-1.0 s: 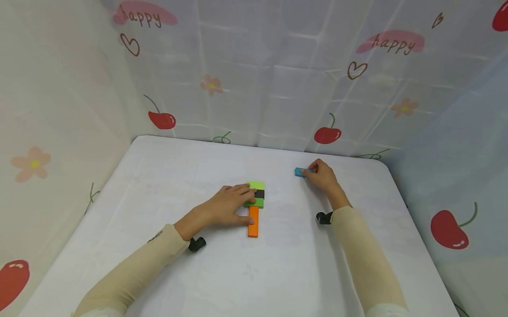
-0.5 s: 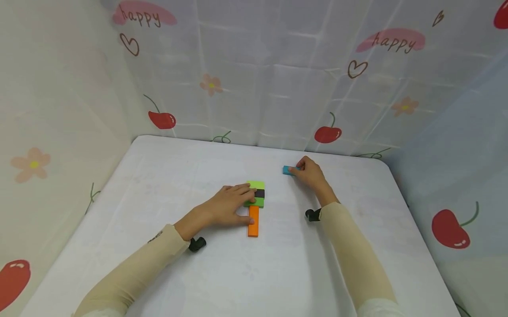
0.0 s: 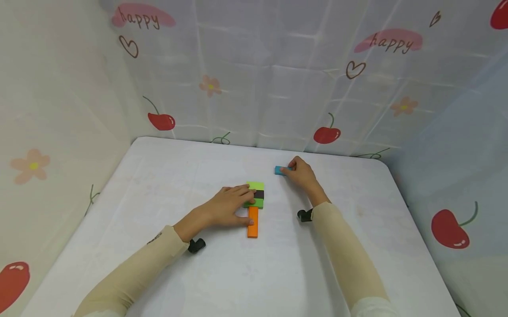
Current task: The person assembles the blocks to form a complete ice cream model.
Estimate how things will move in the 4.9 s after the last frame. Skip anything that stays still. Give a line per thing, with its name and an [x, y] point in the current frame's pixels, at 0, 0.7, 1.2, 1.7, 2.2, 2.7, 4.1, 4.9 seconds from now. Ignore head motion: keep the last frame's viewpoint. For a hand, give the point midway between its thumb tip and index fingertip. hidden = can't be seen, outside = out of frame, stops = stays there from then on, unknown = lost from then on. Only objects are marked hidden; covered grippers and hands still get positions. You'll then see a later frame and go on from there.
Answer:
blue rectangular block: [283, 171] [275, 169] [269, 169] [262, 169] [257, 169] [256, 168] [254, 177] [254, 178]
right hand: [288, 168] [280, 167] [274, 167] [267, 166] [262, 166] [261, 166] [260, 174] [259, 176]

